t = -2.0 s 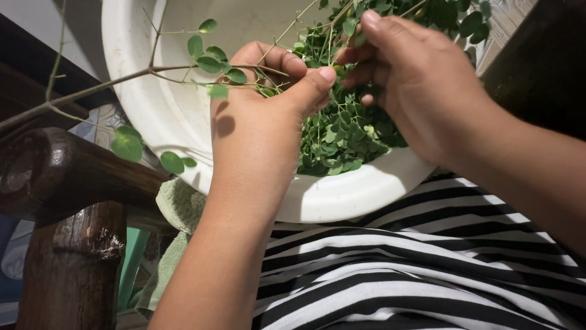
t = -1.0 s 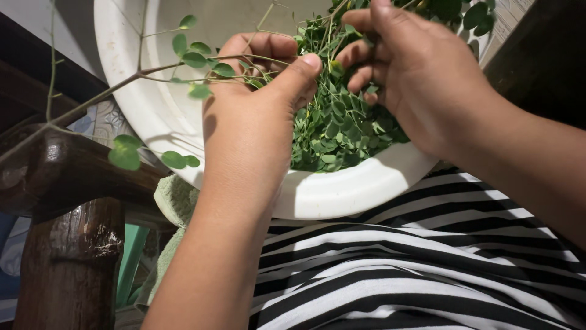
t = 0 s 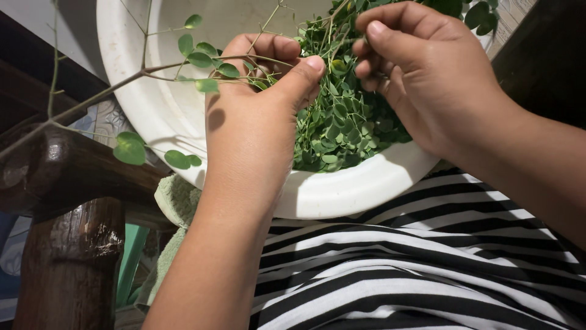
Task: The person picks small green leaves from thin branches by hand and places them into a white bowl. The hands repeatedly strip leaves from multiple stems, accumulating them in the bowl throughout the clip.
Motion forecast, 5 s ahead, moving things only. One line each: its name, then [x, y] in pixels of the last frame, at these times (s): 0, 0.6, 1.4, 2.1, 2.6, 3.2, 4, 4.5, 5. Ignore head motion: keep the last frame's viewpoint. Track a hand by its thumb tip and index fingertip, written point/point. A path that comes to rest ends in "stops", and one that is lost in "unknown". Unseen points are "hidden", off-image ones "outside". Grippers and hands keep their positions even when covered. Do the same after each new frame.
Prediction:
thin leafy moringa branch: [181, 63] [182, 65] [201, 48] [220, 29] [208, 45] [185, 69] [183, 76] [178, 77] [173, 78]
left hand: [316, 57]/[295, 51] [312, 64]/[290, 58] [317, 39]/[297, 29] [247, 26]/[260, 13] [323, 41]/[323, 45] [294, 42]/[297, 45] [308, 53]/[308, 48] [301, 52]/[305, 47] [289, 45]/[290, 38]
right hand: [374, 27]/[363, 28] [369, 32]/[358, 29] [354, 26]/[339, 45] outside/[373, 0] [348, 40]/[339, 20] [346, 49]/[335, 46] [350, 50]/[340, 40] [353, 45]/[355, 34] [372, 12]/[344, 25]

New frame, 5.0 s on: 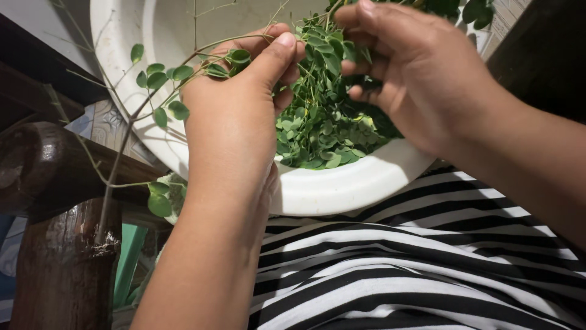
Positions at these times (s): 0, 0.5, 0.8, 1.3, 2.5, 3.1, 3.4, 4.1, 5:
left hand: [285, 44]/[287, 37] [304, 49]/[299, 38] [305, 52]/[300, 43] [298, 54]/[293, 52] [305, 54]/[300, 53] [311, 54]/[306, 52] [310, 56]/[305, 51] [302, 47]/[295, 44] [289, 29]/[287, 33]
right hand: [368, 11]/[340, 24] [336, 44]/[327, 45] [342, 48]/[331, 45] [349, 39]/[335, 24] [332, 68]/[310, 44] [336, 47]/[315, 58] [341, 47]/[333, 57] [343, 45]/[330, 58] [345, 35]/[343, 45]

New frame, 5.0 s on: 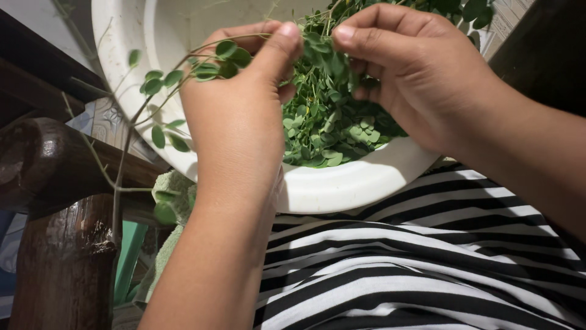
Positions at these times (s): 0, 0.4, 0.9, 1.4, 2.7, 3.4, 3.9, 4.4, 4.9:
thin leafy moringa branch: [169, 77] [171, 82] [173, 80] [175, 81] [170, 85] [168, 85] [162, 88] [166, 88] [167, 89]
left hand: [289, 27]/[287, 31] [295, 35]/[285, 36] [304, 44]/[291, 43] [300, 34]/[288, 38] [294, 38]/[287, 42] [297, 43]/[277, 51] [288, 42]/[267, 48] [302, 48]/[285, 54] [304, 53]/[286, 56]
right hand: [345, 33]/[343, 44] [341, 29]/[320, 52] [346, 49]/[347, 33] [345, 49]/[341, 45] [339, 45]/[330, 52] [348, 40]/[337, 50] [357, 37]/[358, 45] [342, 40]/[338, 48] [333, 38]/[327, 46]

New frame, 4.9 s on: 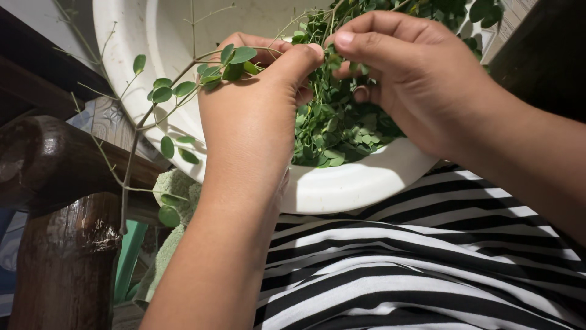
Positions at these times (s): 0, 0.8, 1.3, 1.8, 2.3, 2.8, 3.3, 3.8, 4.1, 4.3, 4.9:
thin leafy moringa branch: [174, 82] [170, 79] [166, 76] [179, 83] [200, 53] [221, 50] [226, 43] [237, 36] [244, 38] [248, 36] [251, 43]
left hand: [313, 48]/[294, 51] [298, 35]/[276, 44] [294, 34]/[274, 42] [334, 29]/[297, 21] outside/[294, 8] [271, 9]/[318, 4] outside/[300, 1] [282, 3]/[297, 14] [291, 6]/[306, 12] [314, 20]/[317, 10] [317, 30]/[316, 17]
right hand: [343, 34]/[336, 42] [365, 20]/[361, 33] [366, 15]/[356, 33] [372, 18]/[361, 33] outside/[387, 13] [332, 46]/[333, 53] outside outside/[396, 29] [375, 1]/[351, 8] [357, 5]/[332, 27] [358, 15]/[340, 35]

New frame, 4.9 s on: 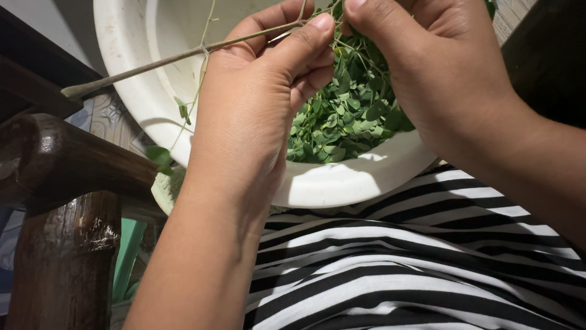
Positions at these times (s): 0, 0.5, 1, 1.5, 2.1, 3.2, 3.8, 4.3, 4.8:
thin leafy moringa branch: [252, 37] [247, 34] [235, 29] [233, 23] [232, 22] [220, 15] [210, 20] stops
left hand: [319, 22]/[319, 10] [306, 16]/[304, 5] [281, 10]/[281, 4] [277, 4]/outside [307, 16]/outside [281, 11]/outside [260, 9]/[244, 2] [256, 14]/[234, 5] [260, 11]/[239, 3]
right hand: [360, 6]/[343, 27] outside/[336, 15] outside/[347, 11] [344, 29]/[339, 50] [362, 3]/[338, 9] outside [369, 1]/[342, 26] [358, 20]/[353, 33] [343, 45]/[345, 54]

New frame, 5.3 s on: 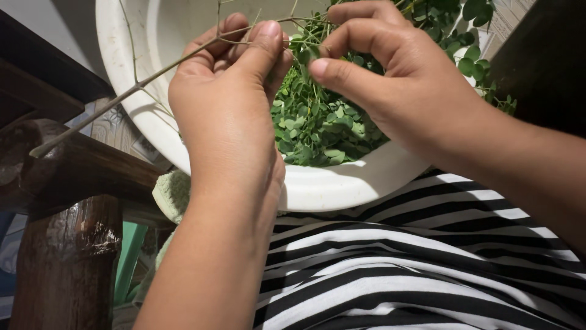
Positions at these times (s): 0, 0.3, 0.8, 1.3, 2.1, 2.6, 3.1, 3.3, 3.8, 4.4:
thin leafy moringa branch: [218, 38] [213, 37] [218, 36] [235, 41] [238, 42] [239, 46] [265, 32] [272, 23] outside outside
left hand: [267, 28]/[243, 20] [263, 27]/[237, 20] [268, 27]/[244, 19] [262, 17]/[272, 18] [262, 17]/[266, 16] [265, 18]/[269, 18] [252, 4]/[280, 27] outside/[276, 18] [258, 17]/[299, 45] [326, 91]/[308, 82]
right hand: [318, 74]/[322, 75] [334, 57]/[336, 73] [330, 57]/[333, 76] [336, 60]/[340, 76] [325, 63]/[326, 78] [321, 64]/[323, 76] [332, 57]/[333, 30] [330, 44]/[332, 44] outside [383, 23]/[372, 1]

